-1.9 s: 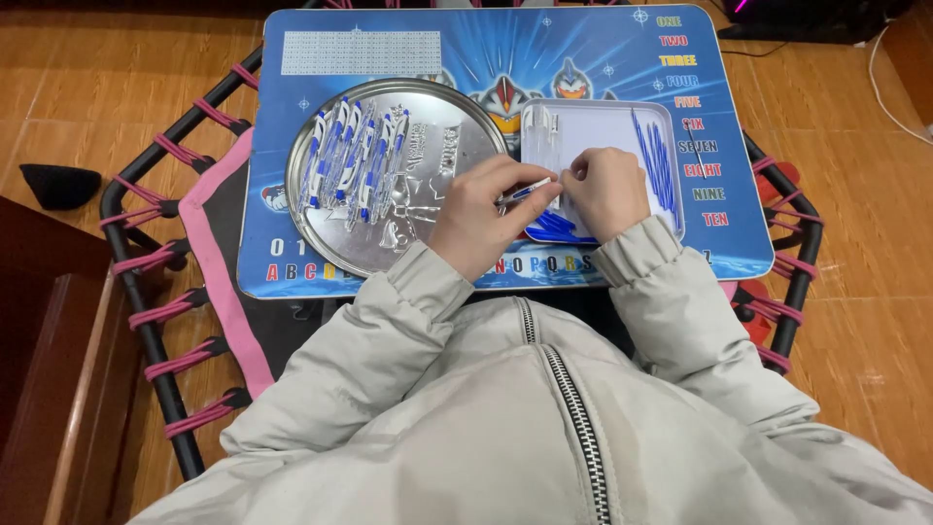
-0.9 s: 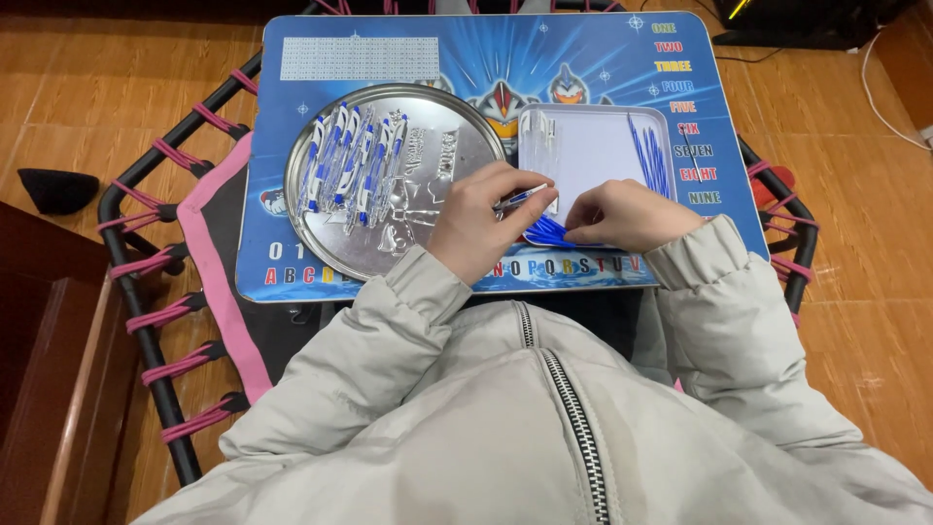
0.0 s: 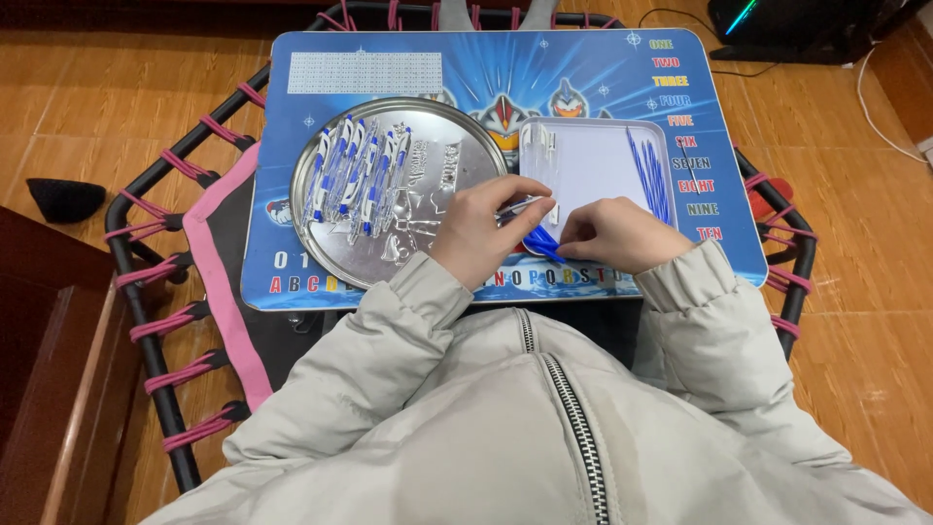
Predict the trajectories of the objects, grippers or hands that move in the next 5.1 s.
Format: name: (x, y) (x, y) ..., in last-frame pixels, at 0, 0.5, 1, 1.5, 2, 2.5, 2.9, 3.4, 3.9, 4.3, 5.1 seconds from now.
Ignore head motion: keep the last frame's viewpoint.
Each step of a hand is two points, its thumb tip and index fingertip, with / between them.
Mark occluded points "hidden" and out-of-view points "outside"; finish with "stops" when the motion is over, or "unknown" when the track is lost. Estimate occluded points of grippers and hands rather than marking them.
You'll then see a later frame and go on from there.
clear pen barrel with white clip: (515, 209) (514, 210) (503, 199) (502, 200) (496, 198) (500, 197) (502, 198) (503, 196) (499, 195) stops
blue pen plunger: (560, 251) (563, 183) (582, 143) (572, 152) (572, 161) (570, 168) (567, 169) (563, 176) (555, 175) (552, 178) (522, 178)
left hand: (546, 201)/(550, 192) (547, 203)/(550, 192) (537, 189)/(541, 177) (534, 191)/(541, 176) (531, 186)/(528, 167) (534, 187)/(530, 173) (535, 192)/(535, 179) (534, 190)/(539, 178) (532, 187)/(537, 173) (534, 190)/(538, 174) (514, 191)/(518, 151)
right hand: (562, 254)/(564, 248) (574, 198)/(572, 187) (583, 162)/(587, 140) (596, 157)/(597, 147) (570, 169)/(570, 154) (555, 173)/(551, 165) (552, 171)/(552, 166) (550, 177)/(544, 172) (568, 165)/(569, 165) (562, 173)/(561, 165) (536, 198)/(523, 164)

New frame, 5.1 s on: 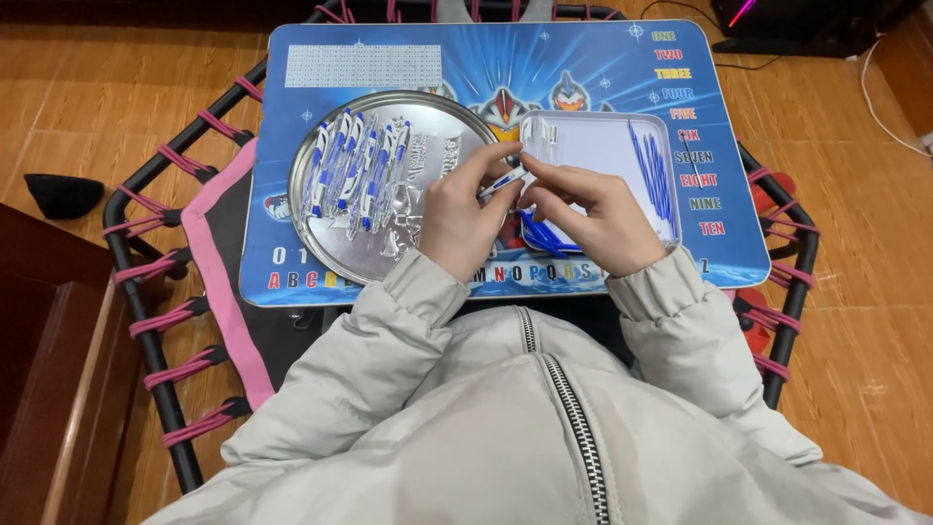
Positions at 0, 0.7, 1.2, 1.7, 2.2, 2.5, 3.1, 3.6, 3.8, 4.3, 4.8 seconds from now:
clear pen barrel with white clip: (500, 184) hidden (580, 148) (437, 177) (432, 167) (401, 161) (384, 188) stops
blue pen plunger: (525, 172) (580, 94) (572, 151) (457, 164) (442, 146) (415, 141) hidden hidden hidden hidden hidden
clear pen barrel with white clip: (551, 144) (551, 144) (551, 144) (551, 144) (551, 144) (551, 144) (551, 144) (551, 144) (551, 144) (560, 167) (580, 113)
left hand: (516, 184)/(521, 144) (538, 112)/(544, 95) (546, 166)/(551, 147) (444, 180)/(442, 162) (434, 169)/(428, 173) (405, 169)/(408, 164) (485, 159)/(488, 152) (488, 172)/(492, 165) (506, 180)/(510, 174) (507, 180)/(512, 173) (522, 146)/(537, 157)
right hand: (538, 192)/(526, 158) (613, 70)/(576, 81) (604, 118)/(562, 136) outside/(804, 154) outside/(793, 139) (562, 155)/(566, 159) (551, 185)/(570, 180) (544, 189)/(572, 194) (555, 190)/(572, 187) (555, 193)/(584, 156) (524, 182)/(525, 170)

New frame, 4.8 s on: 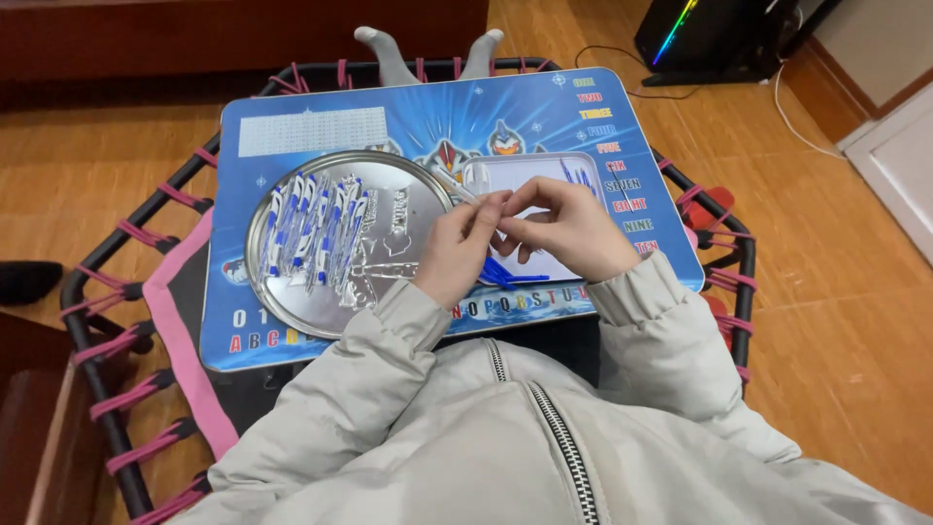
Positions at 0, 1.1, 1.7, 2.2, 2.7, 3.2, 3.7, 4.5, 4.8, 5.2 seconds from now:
clear pen barrel with white clip: (469, 198) (476, 179) (443, 199) (449, 201) (456, 216) (454, 239) (453, 230) (489, 221) (482, 214) (477, 204)
white rectangular tray: (539, 217) (539, 217) (553, 231) (565, 225) (563, 226) (564, 217) stops
left hand: (497, 194)/(514, 202) (475, 192)/(498, 222) (452, 206)/(473, 230) (461, 208)/(477, 233) (467, 224)/(476, 244) (462, 247)/(457, 254) (462, 241)/(455, 250) (491, 227)/(494, 228) (486, 224)/(493, 200) (475, 208)/(480, 195)
right hand: (500, 225)/(501, 214) (569, 287)/(573, 282) (552, 282)/(552, 279) (525, 212)/(538, 201) (558, 256)/(575, 215) (576, 262)/(582, 225) (617, 285)/(617, 276) (614, 270)/(619, 270) (609, 272)/(616, 273) (579, 237)/(598, 234)

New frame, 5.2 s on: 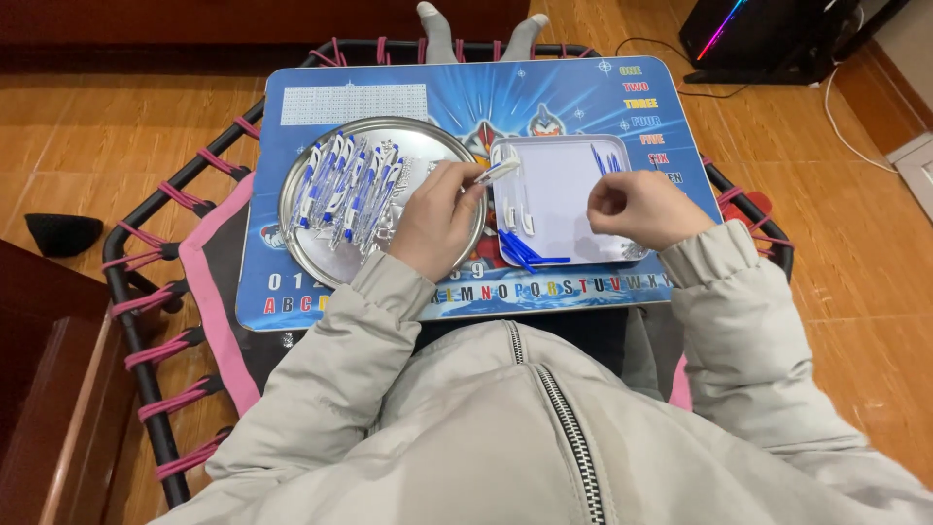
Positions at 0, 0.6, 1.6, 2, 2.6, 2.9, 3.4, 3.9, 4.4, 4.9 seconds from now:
clear pen barrel with white clip: (485, 178) (493, 191) (484, 180) (485, 183) (480, 191) (471, 160) (465, 166) (468, 190) (469, 198) (472, 198)
thin blue ink refill: hidden hidden (614, 175) (613, 177) (591, 138) (545, 132) (534, 125) (547, 146) (535, 168) (475, 199)
left hand: (478, 187)/(483, 175) (505, 196)/(499, 181) (493, 185)/(488, 173) (495, 188)/(490, 176) (484, 196)/(498, 176) (475, 166)/(498, 138) (497, 158)/(494, 156) (498, 184)/(497, 177) (498, 197)/(498, 185) (496, 194)/(499, 180)
right hand: (580, 220)/(598, 218) (533, 172)/(528, 168) (581, 204)/(604, 201) (602, 198)/(612, 196) (604, 162)/(604, 160) (538, 118)/(521, 112) (538, 108)/(526, 103) (570, 129)/(589, 107) (557, 151)/(575, 132) (548, 206)/(548, 196)

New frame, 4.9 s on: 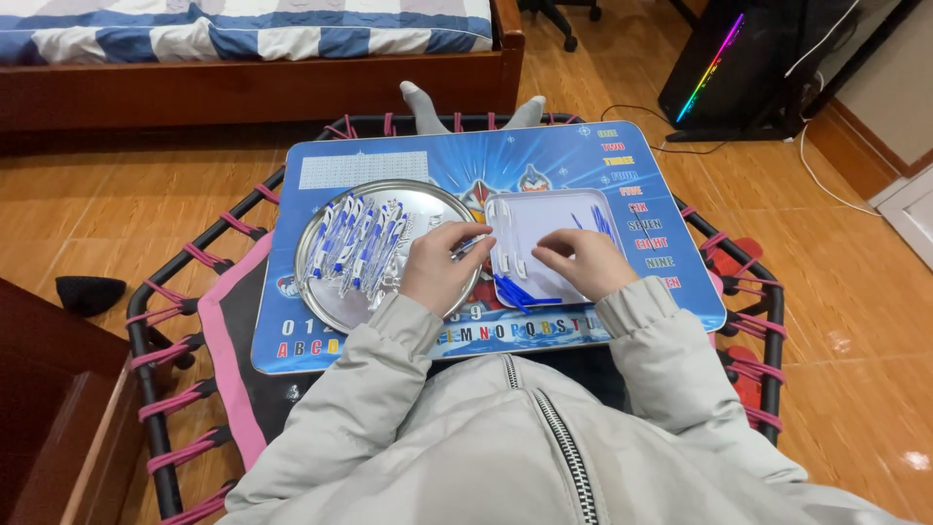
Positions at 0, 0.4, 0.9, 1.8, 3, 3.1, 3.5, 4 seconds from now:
blue pen plunger: (541, 302) (541, 301) (543, 263) (517, 273) (515, 232) stops
right hand: (537, 251)/(538, 243) (534, 293)/(541, 291) (536, 259)/(533, 251) (505, 281)/(509, 267) (535, 223)/(527, 212) (534, 224)/(526, 213) (524, 229)/(522, 220) (528, 230)/(529, 217)

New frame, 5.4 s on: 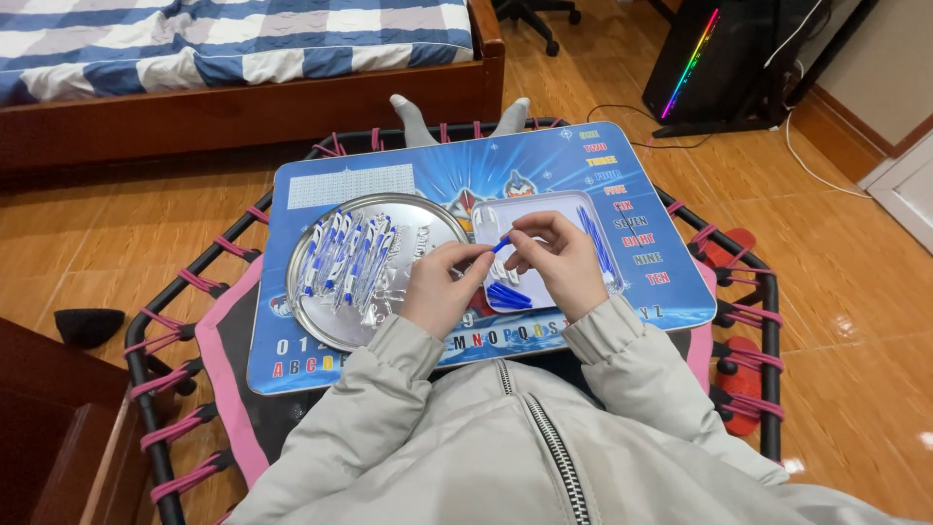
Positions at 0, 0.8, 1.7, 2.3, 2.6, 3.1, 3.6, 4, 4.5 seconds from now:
clear pen barrel with white clip: (464, 267) (464, 269) (465, 266) (468, 259) (471, 265) (479, 262) (395, 236) (344, 242) hidden
blue pen plunger: (503, 244) (503, 245) (502, 248) (486, 251) (493, 250) (502, 248) (415, 217) hidden hidden
left hand: (491, 257)/(493, 249) (491, 257)/(494, 250) (489, 255)/(491, 249) (486, 253)/(482, 231) (488, 254)/(486, 238) (472, 253)/(484, 263) (400, 230)/(405, 227) (357, 246)/(359, 241) (389, 230)/(379, 213)
right hand: (513, 236)/(513, 221) (512, 237)/(513, 227) (513, 239)/(514, 232) (491, 262)/(481, 250) (487, 271)/(483, 253) (534, 220)/(520, 211) (525, 231)/(528, 217) (521, 243)/(517, 227) (508, 252)/(519, 217)

